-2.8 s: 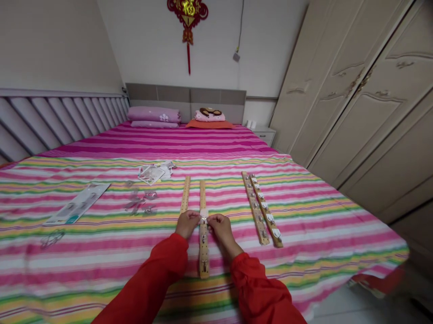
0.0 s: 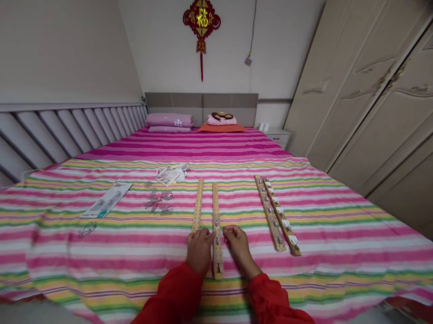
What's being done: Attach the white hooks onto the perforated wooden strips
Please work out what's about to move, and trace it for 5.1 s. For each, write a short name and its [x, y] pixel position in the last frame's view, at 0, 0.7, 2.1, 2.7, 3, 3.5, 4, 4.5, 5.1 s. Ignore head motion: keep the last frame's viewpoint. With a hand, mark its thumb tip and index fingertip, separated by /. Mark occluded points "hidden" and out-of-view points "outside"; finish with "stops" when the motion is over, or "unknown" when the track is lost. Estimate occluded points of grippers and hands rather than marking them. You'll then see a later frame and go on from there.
clear adhesive hook: hidden [160, 207] [209, 214] [213, 226] [218, 219] [218, 203] [216, 203] [216, 207] [216, 208]
left hand: [209, 241]/[217, 234] [165, 209]/[165, 209] [206, 216]/[205, 214] [209, 222]/[212, 227] [217, 212]/[217, 204] [219, 199]/[215, 197] [216, 202]/[213, 200] [214, 207]/[213, 205] [213, 209]/[213, 207]
right hand: [224, 229]/[225, 230] [224, 229]/[225, 230] [218, 216]/[219, 213] [218, 224]/[212, 221] [223, 217]/[221, 219] [221, 199]/[222, 201] [219, 202]/[221, 202] [219, 204]/[219, 205] [219, 207]/[219, 207]

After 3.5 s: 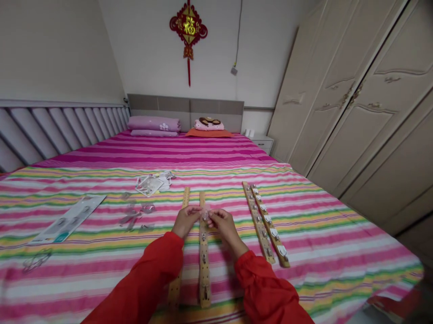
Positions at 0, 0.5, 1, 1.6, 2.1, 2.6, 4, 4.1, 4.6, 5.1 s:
clear adhesive hook: [204, 237] [204, 237] [204, 237] [204, 237] [204, 237] [204, 237] [204, 237] [204, 237] [204, 237] [204, 246]
clear adhesive hook: [205, 216] [203, 215] [203, 219] [203, 220] [204, 220] [203, 221] [203, 221] [203, 221] [203, 221] [203, 228]
clear adhesive hook: hidden hidden hidden hidden hidden [147, 227] [162, 229] [167, 239] [181, 254] [186, 261]
left hand: [206, 212]/[202, 210] [203, 214]/[200, 213] [201, 219]/[200, 217] [200, 221]/[200, 219] [199, 221]/[202, 216] [201, 221]/[203, 216] [161, 236]/[159, 230] [164, 245]/[164, 237] [179, 261]/[179, 251] [184, 268]/[182, 258]
right hand: [208, 212]/[210, 214] [206, 214]/[209, 214] [207, 216]/[207, 218] [206, 219]/[207, 219] [206, 219]/[208, 217] [206, 219]/[203, 215] [217, 235]/[218, 237] [221, 253]/[220, 257] [206, 304]/[206, 312] outside

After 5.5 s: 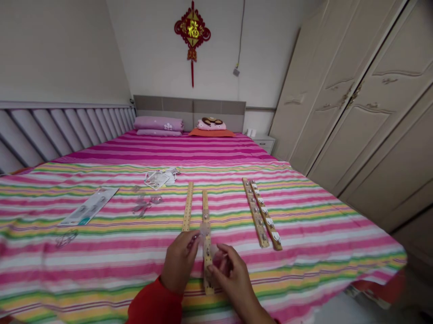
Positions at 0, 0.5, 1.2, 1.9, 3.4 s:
clear adhesive hook: [204, 233] [206, 237] [206, 233] [207, 226] [206, 201]
left hand: [200, 239]/[201, 233] [205, 243]/[201, 238] [206, 236]/[202, 228] [204, 237]/[203, 237] [203, 203]/[202, 203]
right hand: [211, 266]/[216, 247] [211, 247]/[214, 228] [213, 234]/[211, 235] [213, 225]/[215, 222] [208, 203]/[208, 202]

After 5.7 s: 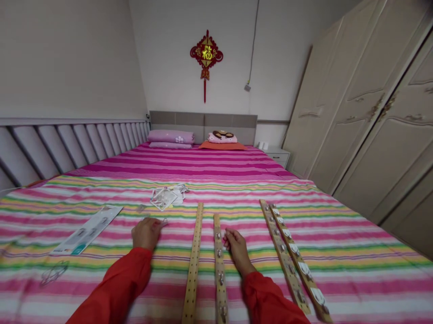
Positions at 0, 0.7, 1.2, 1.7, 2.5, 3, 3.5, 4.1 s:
clear adhesive hook: hidden [188, 238] [209, 256] [220, 270] [216, 274] [222, 272] [219, 228] [218, 218]
right hand: [227, 231]/[225, 231] [228, 234]/[228, 237] [222, 257]/[213, 248] [221, 264]/[220, 264] [224, 269]/[222, 268] [229, 268]/[227, 269] [222, 227]/[223, 230] [223, 220]/[222, 221]

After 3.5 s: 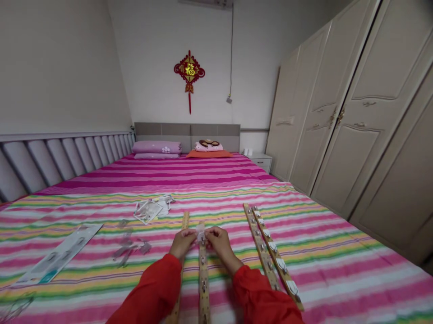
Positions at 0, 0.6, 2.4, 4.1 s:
perforated wooden strip with clear hooks: [204, 270] [204, 270] [204, 270] [226, 255]
clear adhesive hook: [204, 284] [204, 284] [204, 284] [229, 258]
clear adhesive hook: [203, 260] [203, 260] [203, 260] [225, 238]
clear adhesive hook: [203, 242] [203, 242] [203, 242] [222, 223]
clear adhesive hook: [201, 233] [202, 224] [202, 228] [219, 211]
left hand: [202, 233]/[198, 233] [199, 227]/[198, 227] [181, 235]/[180, 237] [155, 277]/[155, 276]

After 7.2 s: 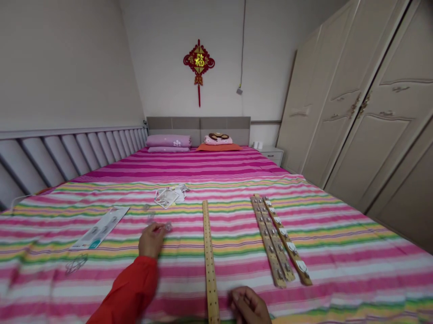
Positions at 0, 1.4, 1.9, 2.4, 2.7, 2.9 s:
clear adhesive hook: [167, 228] [174, 249] [169, 250] [198, 265] [209, 281] [212, 288]
left hand: [165, 227]/[165, 228] [169, 249]/[166, 246] [163, 250]/[159, 248] [193, 260]/[190, 257] [208, 275]/[203, 270] [210, 280]/[205, 276]
right hand: [236, 292]/[233, 299] [187, 254]/[189, 256] [186, 250]/[188, 257] [202, 263]/[203, 266] [214, 280]/[216, 285] [215, 287]/[218, 289]

